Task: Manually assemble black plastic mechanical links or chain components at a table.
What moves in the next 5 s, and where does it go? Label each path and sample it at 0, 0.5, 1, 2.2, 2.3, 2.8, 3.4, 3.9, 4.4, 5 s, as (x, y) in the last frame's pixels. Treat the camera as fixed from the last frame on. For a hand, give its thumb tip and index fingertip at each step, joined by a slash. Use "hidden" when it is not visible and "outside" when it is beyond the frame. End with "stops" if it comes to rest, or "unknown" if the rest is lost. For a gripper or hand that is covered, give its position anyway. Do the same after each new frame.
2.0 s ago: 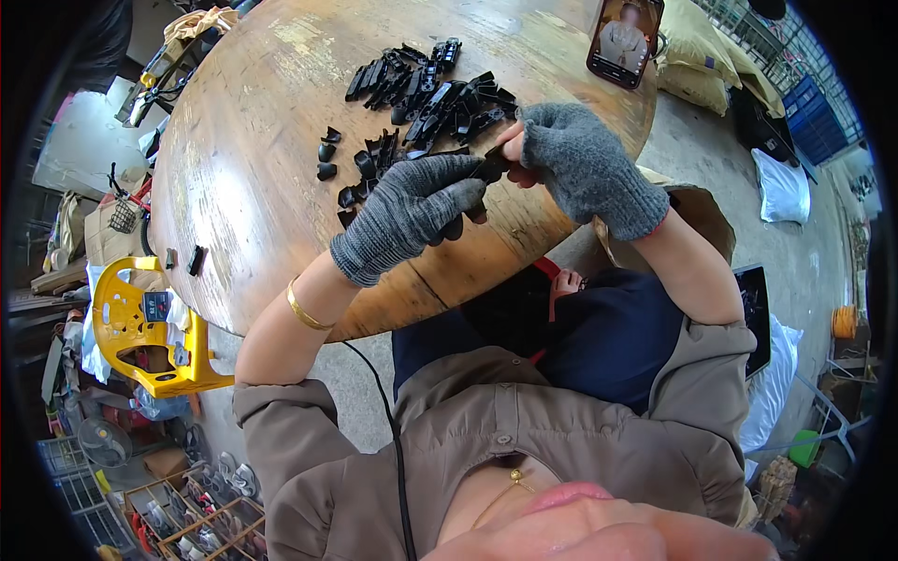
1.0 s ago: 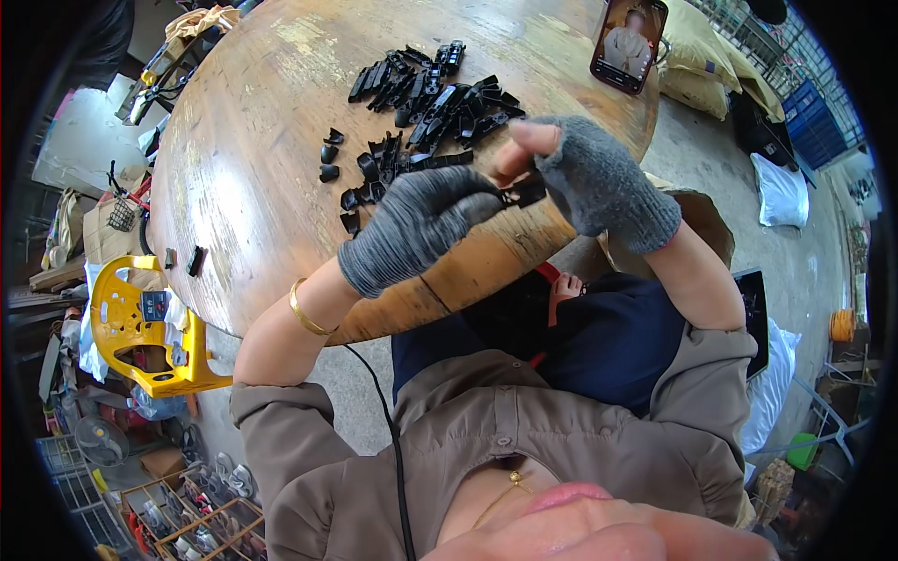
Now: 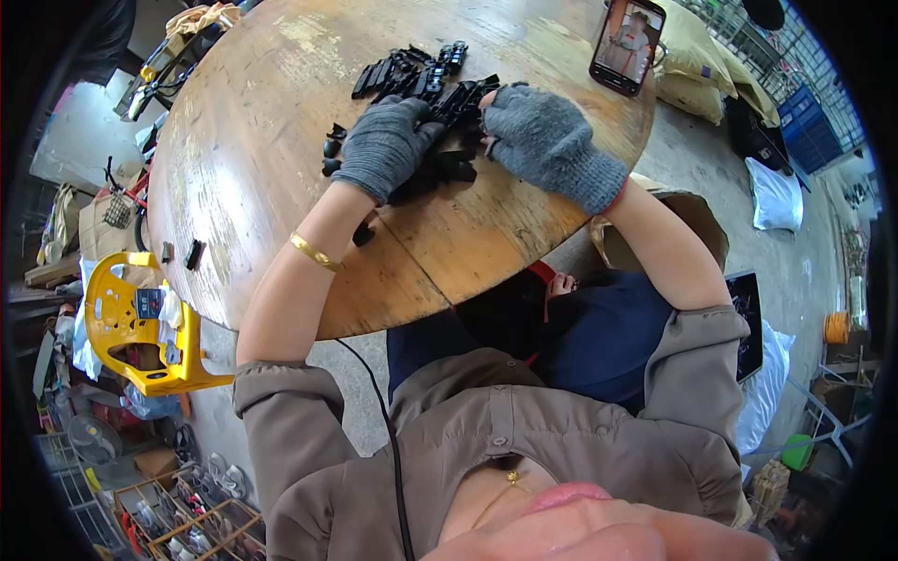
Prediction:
black plastic link: hidden (418, 129) (410, 106) (497, 163) (495, 162) (491, 161) (515, 209) hidden hidden hidden
black plastic link: hidden hidden (493, 146) hidden hidden hidden hidden (492, 144) (475, 185) (475, 202)
left hand: (435, 127)/(425, 113) (417, 143)/(419, 126) (405, 95)/(424, 88) (486, 180)/(491, 167) (484, 178)/(488, 169) (480, 173)/(484, 175) (518, 234)/(519, 220) (518, 225)/(512, 193) (463, 191)/(464, 177) (470, 220)/(477, 201)
right hand: (491, 139)/(494, 123) (507, 140)/(499, 121) (529, 152)/(533, 145) (523, 145)/(512, 144) (521, 143)/(511, 142) (516, 149)/(508, 144) (488, 116)/(456, 171) (513, 143)/(505, 125) (476, 177)/(468, 150) (473, 178)/(480, 152)

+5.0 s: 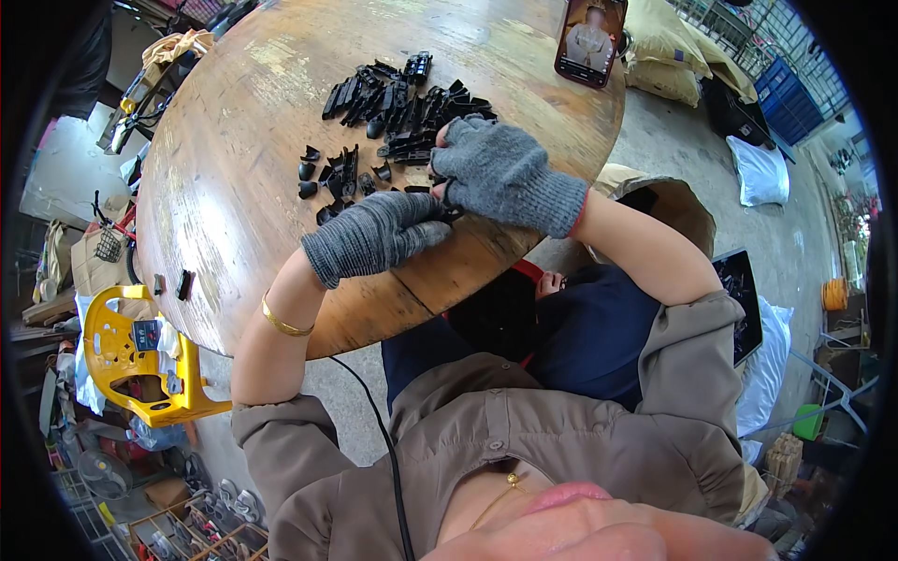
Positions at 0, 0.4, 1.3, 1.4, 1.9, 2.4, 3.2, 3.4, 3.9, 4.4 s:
black plastic link: (445, 212) (448, 165) (444, 162) (447, 162) (492, 201) hidden hidden hidden hidden hidden
left hand: (441, 230)/(448, 210) (441, 188)/(450, 167) (434, 175)/(440, 165) (438, 178)/(441, 170) (489, 226)/(488, 210) (504, 265)/(506, 223) (422, 174)/(411, 151) (432, 169)/(416, 147) (416, 166)/(405, 154) (420, 187)/(407, 158)
right hand: (442, 188)/(447, 162) (459, 149)/(458, 143) (459, 142)/(467, 162) (461, 143)/(469, 162) (432, 91)/(421, 125) (445, 63)/(424, 60) (496, 108)/(479, 87) (496, 116)/(491, 97) (485, 122)/(487, 102) (487, 121)/(475, 113)

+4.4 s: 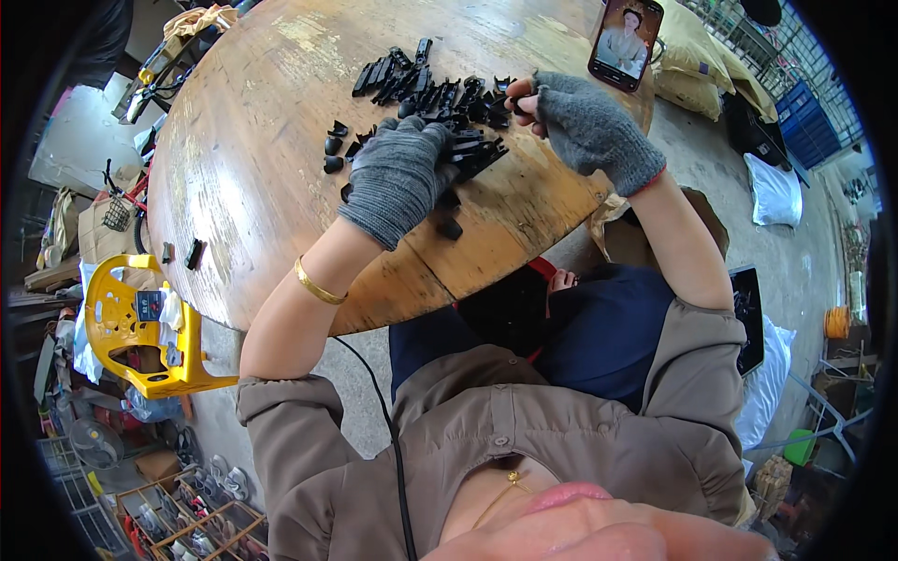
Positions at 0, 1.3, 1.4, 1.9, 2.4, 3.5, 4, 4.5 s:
black plastic link: (446, 151) (477, 136) (475, 139) (519, 213) hidden hidden hidden hidden
black plastic link: hidden hidden hidden hidden hidden (462, 144) (486, 140) (503, 153)
left hand: (449, 170)/(437, 141) (464, 149)/(470, 140) (465, 153)/(471, 143) (509, 213)/(511, 199) (526, 227)/(525, 196) (462, 136)/(471, 129) (475, 158)/(489, 148) (480, 166)/(489, 165)
right hand: (522, 111)/(510, 102) (502, 123)/(490, 120) (498, 125)/(488, 122) (481, 108)/(449, 160) (503, 113)/(500, 101) (482, 153)/(468, 142) (511, 117)/(499, 118) (509, 119)/(498, 130)

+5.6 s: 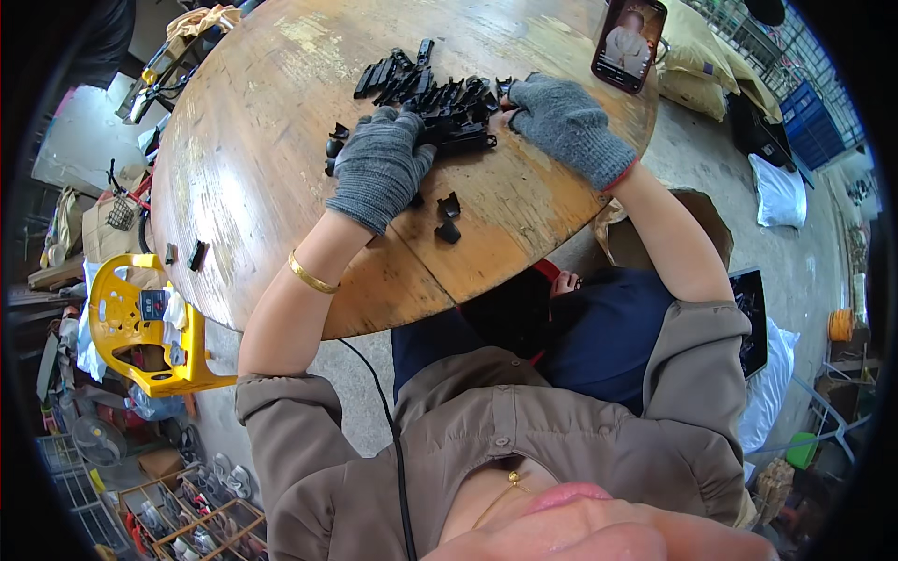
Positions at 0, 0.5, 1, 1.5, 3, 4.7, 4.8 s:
black plastic link: hidden hidden hidden hidden (398, 103) (483, 152) (482, 152)
left hand: (430, 144)/(412, 125) (463, 150)/(468, 137) (471, 152)/(478, 142) (468, 159)/(475, 153) (429, 115)/(423, 104) (473, 168)/(482, 158) (472, 165)/(478, 155)
right hand: (511, 114)/(513, 99) (510, 132)/(508, 114) (504, 123)/(490, 124) (505, 125)/(496, 130) (466, 171)/(471, 155) (499, 132)/(487, 134) (500, 129)/(489, 134)

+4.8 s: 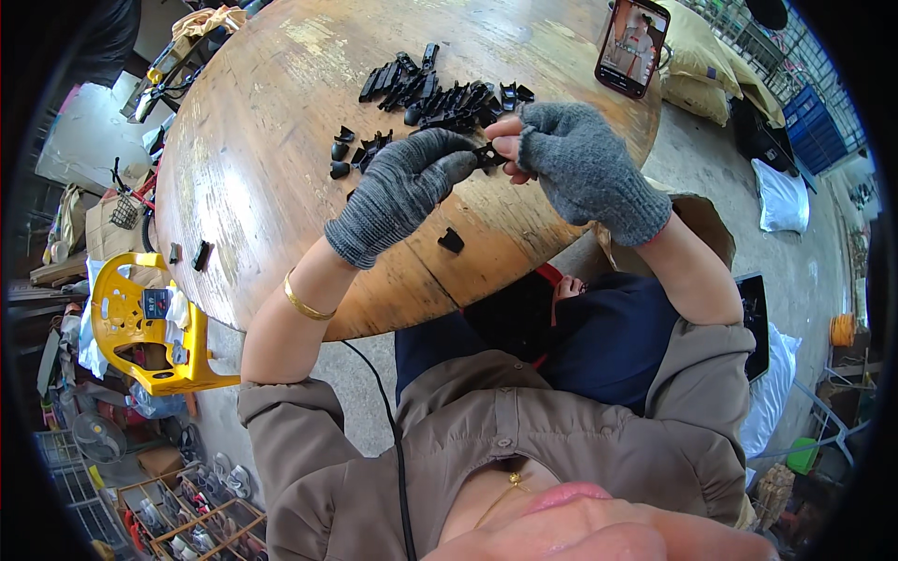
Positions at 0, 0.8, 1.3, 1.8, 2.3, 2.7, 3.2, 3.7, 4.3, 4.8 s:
black plastic link: hidden (467, 144) (439, 140) (444, 125) (495, 158) (492, 158) (496, 158) (494, 160) (520, 224) hidden
curved black plastic cap: (450, 241) (450, 241) (450, 241) (491, 146) (514, 145) (507, 152) (510, 153) (508, 158) hidden hidden
left hand: (475, 170)/(482, 160) (550, 302)/(547, 274) (433, 121)/(446, 119) (439, 131)/(449, 120) (484, 171)/(491, 160) (480, 167)/(485, 166) (481, 169)/(484, 168) (482, 171)/(487, 172) (513, 217)/(516, 202) (539, 251)/(539, 224)
right hand: (503, 134)/(492, 140) (480, 155)/(483, 126) (459, 169)/(471, 152) (484, 164)/(478, 152) (514, 128)/(503, 133) (502, 133)/(495, 140) (505, 135)/(497, 140) (498, 136)/(490, 145) (474, 130)/(448, 177) (530, 90)/(541, 82)

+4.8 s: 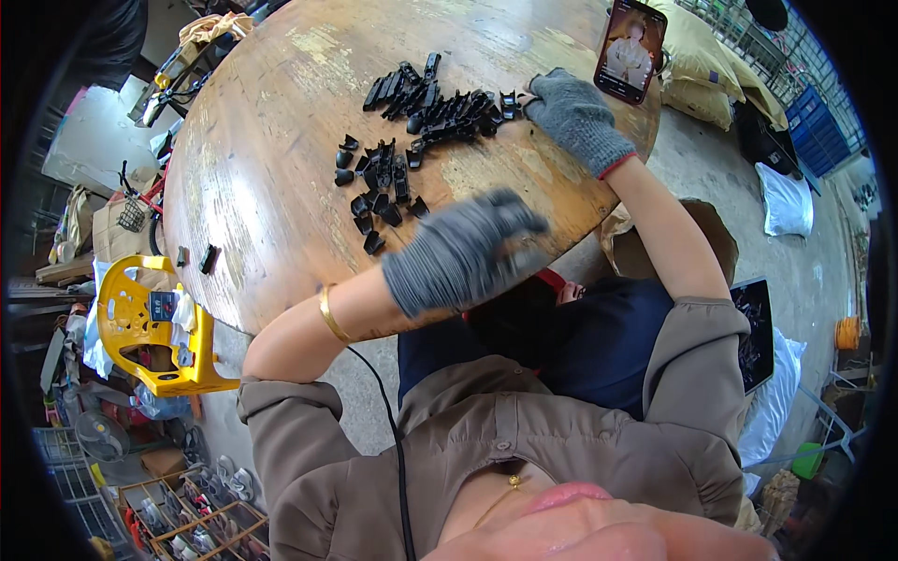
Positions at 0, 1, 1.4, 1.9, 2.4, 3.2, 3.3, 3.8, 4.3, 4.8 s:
black plastic link: hidden (472, 149) (493, 144) (503, 145) (501, 150) hidden hidden hidden hidden hidden
black plastic link: hidden hidden hidden hidden hidden hidden hidden hidden (498, 111) (524, 99)
curved black plastic cap: (508, 104) (508, 104) (508, 104) (508, 104) (508, 104) (508, 104) (502, 104) (525, 103) (551, 103) (579, 104)
left hand: (536, 255)/(536, 228) (472, 145)/(473, 132) (495, 176)/(499, 166) (490, 157)/(497, 165) (488, 155)/(493, 165) (544, 266)/(549, 247) (533, 232)/(540, 210) (447, 71)/(435, 62) (493, 111)/(482, 101) (521, 111)/(513, 91)
right hand: (529, 97)/(539, 88) (513, 122)/(505, 121) (519, 120)/(507, 122) (522, 123)/(511, 125) (515, 131)/(506, 128) (506, 82)/(512, 81) (502, 97)/(509, 88) (512, 135)/(517, 119) (525, 132)/(540, 126) (570, 108)/(574, 99)

